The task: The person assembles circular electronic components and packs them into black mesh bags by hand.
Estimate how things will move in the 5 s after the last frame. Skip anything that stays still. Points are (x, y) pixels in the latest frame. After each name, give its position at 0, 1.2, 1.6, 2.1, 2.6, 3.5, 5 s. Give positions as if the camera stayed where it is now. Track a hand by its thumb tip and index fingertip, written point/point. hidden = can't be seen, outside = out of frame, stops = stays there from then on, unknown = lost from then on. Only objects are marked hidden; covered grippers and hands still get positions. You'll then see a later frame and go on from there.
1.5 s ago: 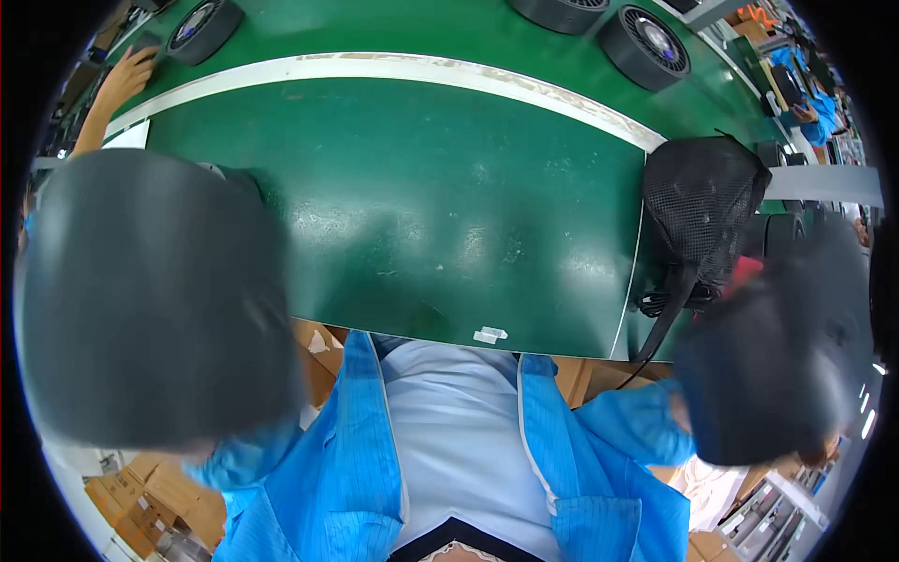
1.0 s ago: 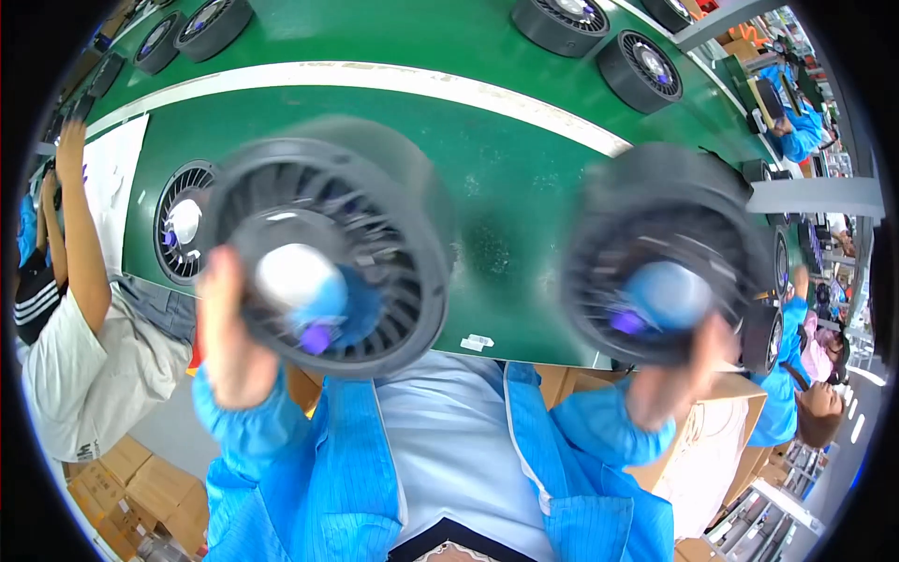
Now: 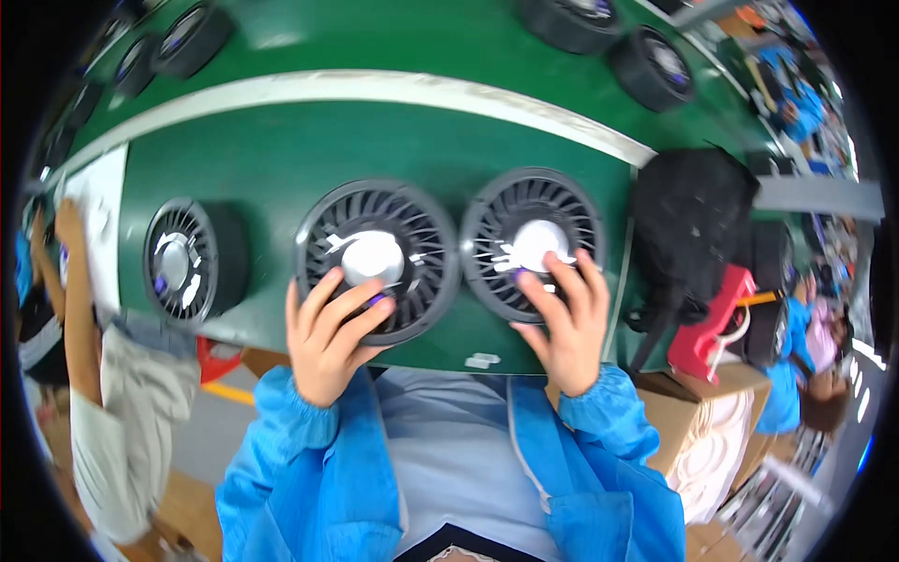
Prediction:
round black fan unit with purple knob: (377, 261) outside outside stops
round black fan unit with purple knob: (534, 244) (526, 29) (526, 13) (548, 32) stops
round black fan unit with purple knob: (195, 261) (195, 261) (195, 261) (202, 266) (204, 258) (324, 180) (325, 154)
round black fan unit with purple knob: (192, 39) (192, 39) (192, 39) (208, 33) (234, 64) (476, 164) (480, 198)
left hand: (380, 341)/(381, 301) (389, 49)/(373, 26) (387, 188)/(395, 166) (255, 311)/(229, 296) (255, 302)/(233, 287) (367, 240)/(347, 225) (381, 200)/(365, 178)
right hand: (524, 325)/(526, 278) (502, 92)/(510, 67) (454, 28)/outside (229, 59)/(214, 43) (276, 82)/(254, 72) (479, 233)/(498, 218) (527, 159)/(530, 145)

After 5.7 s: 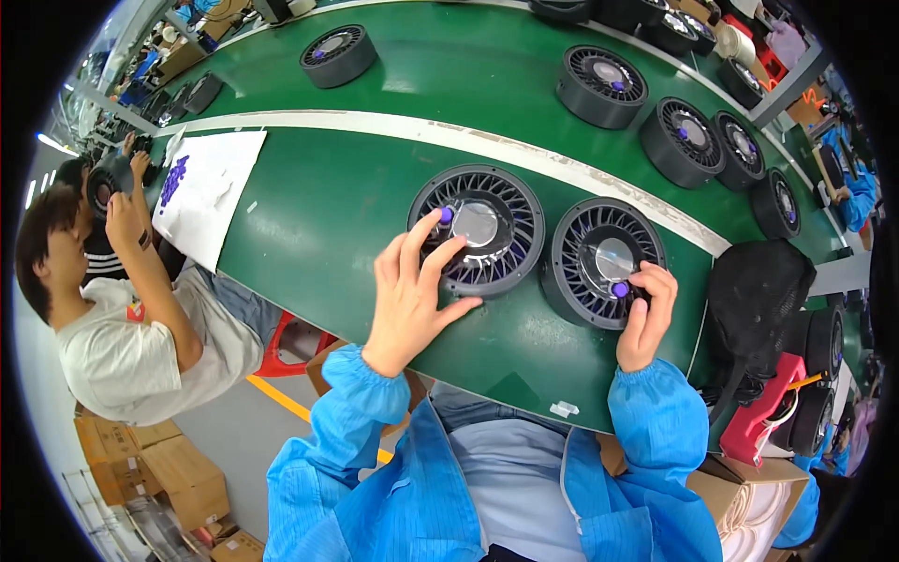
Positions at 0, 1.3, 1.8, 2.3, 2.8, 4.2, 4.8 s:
round black fan unit with purple knob: (604, 263) (602, 290) (603, 268) (602, 264) (603, 260) (601, 250) (606, 250)
left hand: (470, 297)/(462, 249) (465, 323)/(469, 224) (454, 276)/(445, 233) (442, 257)/(448, 241) (473, 281)/(498, 268) (461, 272)/(488, 265) (468, 282)/(498, 274)
right hand: (636, 298)/(634, 280) (618, 339)/(614, 323) (609, 313)/(614, 294) (599, 302)/(617, 290) (602, 300)/(616, 278) (589, 315)/(589, 273) (586, 278)/(606, 259)

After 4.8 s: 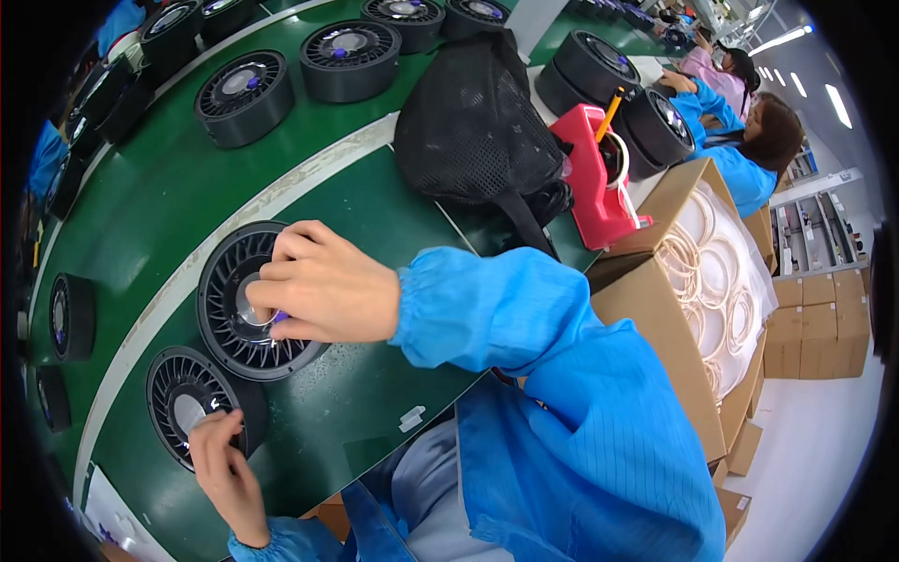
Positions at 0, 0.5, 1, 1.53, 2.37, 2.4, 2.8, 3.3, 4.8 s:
black mesh bag with buckle straps: (471, 129) (471, 129) (462, 126) (429, 139) (429, 153) (427, 153) (408, 160) (334, 154) (341, 180)
black power adapter with bundled cable: (541, 204) (541, 204) (541, 204) (541, 204) (511, 188) (509, 188) (502, 209) (502, 209) (469, 239)
left hand: (237, 445)/(237, 422) (403, 389)/(437, 367) (505, 167)/(517, 104) (418, 133)/(403, 105) (474, 256)/(468, 166) (472, 256)/(468, 166) (441, 239)/(429, 166) (375, 242)/(328, 219) (301, 193)/(303, 166)
right hand: (279, 339)/(268, 312) (521, 233)/(533, 203) (442, 291)/(439, 254) (525, 266)/(525, 251) (520, 182)/(512, 147) (514, 180)/(505, 146) (449, 178)/(428, 138) (355, 203)/(374, 132) (486, 266)/(492, 203)

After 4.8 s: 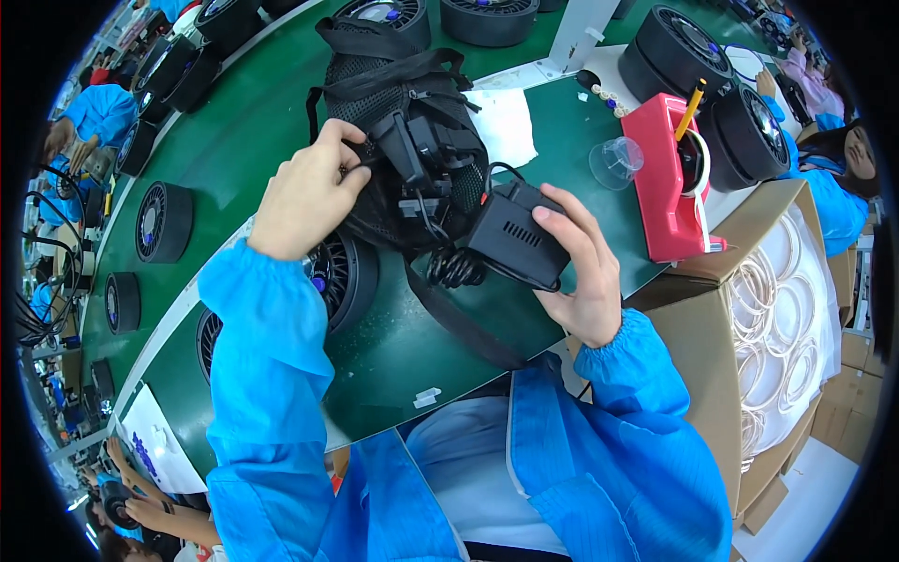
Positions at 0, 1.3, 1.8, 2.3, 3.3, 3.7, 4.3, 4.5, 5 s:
black mesh bag with buckle straps: (400, 155) (406, 135) (419, 157) (431, 164) (405, 147) (410, 137) (453, 132) (437, 140) (372, 151)
left hand: (352, 170)/(354, 144) (433, 220)/(441, 164) (453, 236)/(425, 171) (414, 148)/(382, 101) (458, 170)/(410, 115) (480, 214)/(466, 189) (459, 296)/(468, 270) (418, 298)/(422, 257) (426, 149)/(388, 74)
right hand: (535, 265)/(541, 203) (465, 118)/(467, 94) (459, 108)/(466, 107) (468, 80)/(481, 85) (518, 234)/(530, 226) (514, 251)/(529, 235) (448, 48)/(443, 47) (446, 23)/(434, 21) (427, 113)/(402, 55)

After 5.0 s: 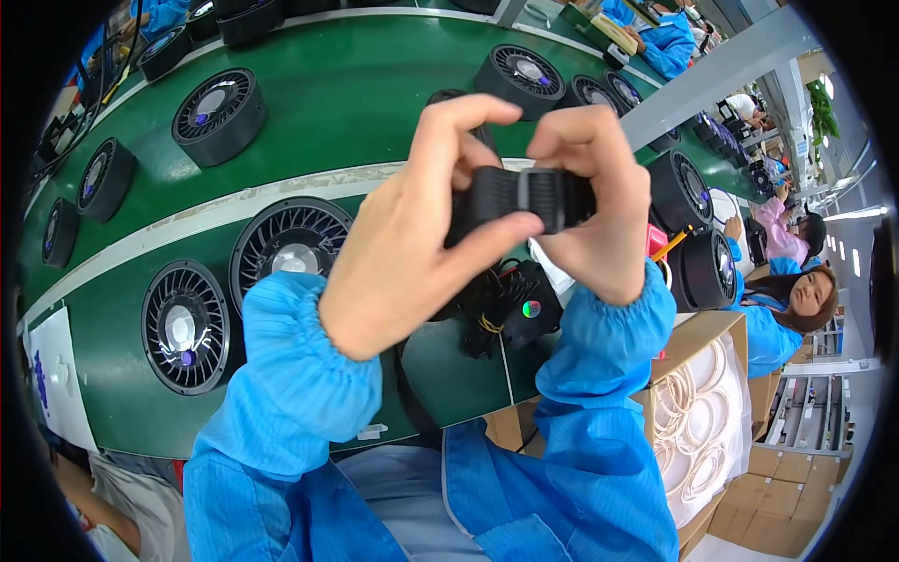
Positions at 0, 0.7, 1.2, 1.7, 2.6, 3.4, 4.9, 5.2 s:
black mesh bag with buckle straps: (464, 197) (441, 220) (432, 238) (432, 222) (431, 206) (438, 206) (431, 211) (430, 212)
left hand: (511, 218)/(509, 143) (441, 202)/(434, 180) (335, 209)/(341, 227) (422, 286)/(430, 236) (386, 271)/(391, 245) (412, 275)/(413, 262) (427, 220)/(422, 214) (426, 226)/(410, 196)
right hand: (517, 188)/(538, 140) (497, 278)/(493, 185) (665, 174)/(643, 117) (523, 204)/(519, 166) (443, 275)/(456, 257) (448, 248)/(447, 231) (463, 209)/(458, 185) (457, 218)/(450, 191)

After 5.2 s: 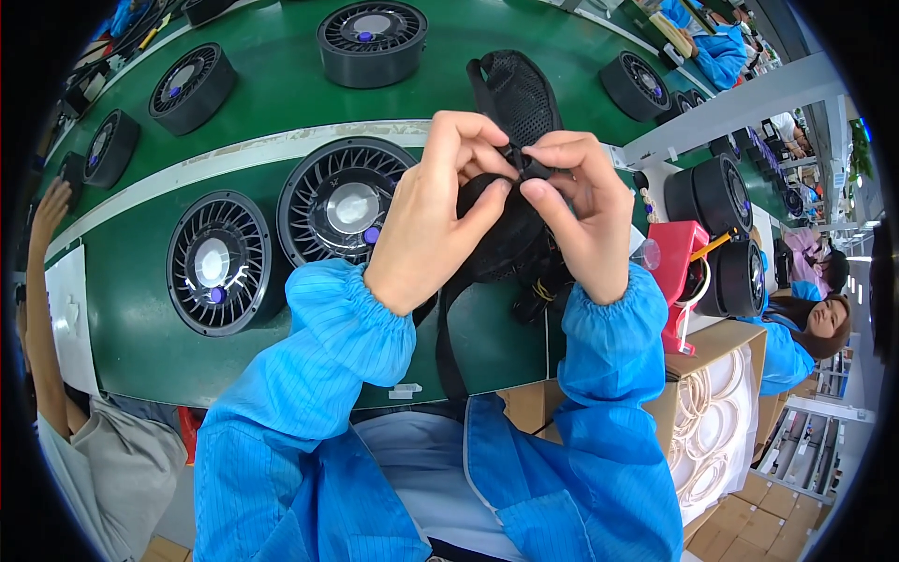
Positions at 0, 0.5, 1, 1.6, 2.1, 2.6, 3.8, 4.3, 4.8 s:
left hand: (503, 179)/(493, 146) (527, 179)/(529, 141) (563, 170)/(579, 125) (563, 174)/(577, 121) (548, 176)/(570, 135) (551, 170)/(559, 112) (443, 152)/(413, 92) (445, 165)/(418, 102) (472, 208)/(441, 128)
right hand: (533, 177)/(530, 149) (540, 172)/(552, 162) (582, 156)/(598, 147) (594, 155)/(608, 139) (591, 197)/(597, 169) (654, 171)/(622, 144) (461, 120)/(451, 112) (457, 121)/(451, 103) (474, 155)/(465, 147)

